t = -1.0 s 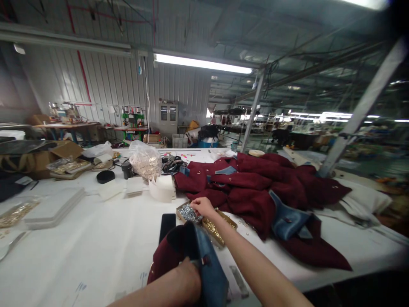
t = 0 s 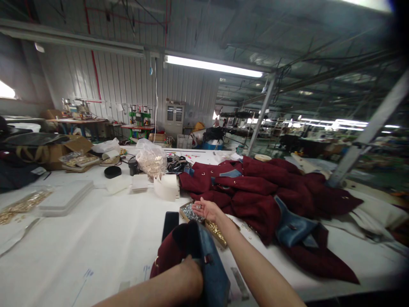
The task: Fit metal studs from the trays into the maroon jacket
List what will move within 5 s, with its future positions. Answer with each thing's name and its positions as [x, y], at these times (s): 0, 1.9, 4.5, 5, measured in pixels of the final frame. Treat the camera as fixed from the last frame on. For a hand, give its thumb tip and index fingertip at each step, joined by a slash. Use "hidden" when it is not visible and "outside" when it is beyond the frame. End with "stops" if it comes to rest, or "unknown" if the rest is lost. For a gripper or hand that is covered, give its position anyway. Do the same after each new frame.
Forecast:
maroon jacket with blue lining: [189, 253] [189, 252] [172, 290] [166, 293]
left hand: [191, 303]/[191, 294] [192, 302]/[195, 294] outside/[157, 294] outside/[168, 300]
right hand: [198, 198]/[196, 202] [199, 200]/[198, 201] [176, 275]/[171, 282] [166, 263]/[166, 266]

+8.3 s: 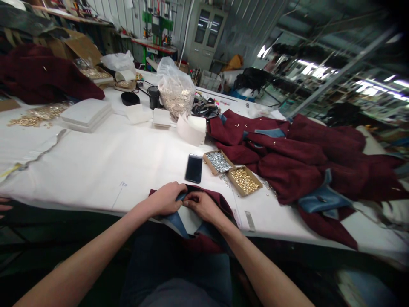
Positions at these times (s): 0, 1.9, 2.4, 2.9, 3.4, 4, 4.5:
maroon jacket with blue lining: [193, 222] [197, 233] [198, 234] [197, 240] [203, 230] [239, 257] [279, 249]
left hand: [181, 201]/[187, 194] [188, 200]/[184, 198] [195, 204]/[185, 206] [189, 203]/[191, 211] [197, 215]/[203, 213] [214, 175]/[210, 176] [247, 175]/[247, 176]
right hand: [185, 203]/[185, 204] [191, 195]/[184, 192] [193, 199]/[188, 196] [204, 198]/[194, 194] [202, 207]/[201, 211] [254, 237]/[247, 227] [293, 235]/[289, 233]

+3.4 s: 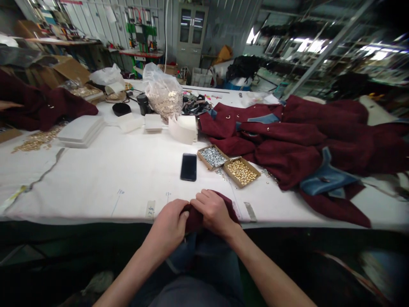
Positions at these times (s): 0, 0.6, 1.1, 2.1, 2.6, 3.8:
maroon jacket with blue lining: [195, 226] [226, 248] [266, 235] [271, 231] [277, 242] [265, 275]
left hand: [187, 212]/[194, 209] [201, 171]/[198, 172] [240, 166]/[240, 167] [248, 176]/[245, 175] [273, 183]/[264, 189] [269, 232]/[263, 242]
right hand: [194, 204]/[194, 208] [242, 227]/[234, 217] [282, 220]/[277, 218] [284, 215]/[280, 216] [291, 220]/[282, 218] [274, 239]/[271, 237]

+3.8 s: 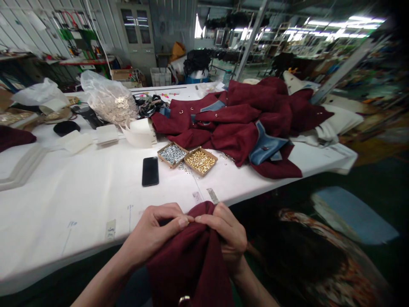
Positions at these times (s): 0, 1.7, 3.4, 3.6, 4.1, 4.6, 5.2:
maroon jacket with blue lining: [190, 260] [198, 217] [188, 209] [186, 207] [181, 205] [181, 205] [188, 213]
left hand: [189, 219]/[191, 228] [198, 231]/[190, 205] [162, 218]/[178, 210] stops

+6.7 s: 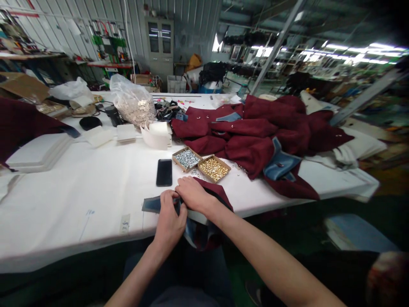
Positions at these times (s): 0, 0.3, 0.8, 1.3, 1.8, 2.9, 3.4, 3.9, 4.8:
maroon jacket with blue lining: [198, 217] [197, 217] [201, 223] [203, 226] [204, 229] [255, 253] [227, 227] [228, 224] [245, 255]
left hand: [181, 202]/[179, 195] [177, 201]/[170, 192] [181, 205]/[183, 210] [181, 208]/[179, 208] [186, 212]/[183, 204] [246, 279]/[253, 230] [211, 170]/[211, 171] [223, 173]/[222, 174] [241, 214]/[243, 216]
right hand: [179, 192]/[178, 193] [181, 195]/[181, 195] [178, 196]/[180, 201] [181, 200]/[182, 202] [185, 203]/[185, 204] [261, 219]/[247, 212] [243, 208]/[235, 203] [242, 208]/[234, 203] [256, 223]/[247, 219]

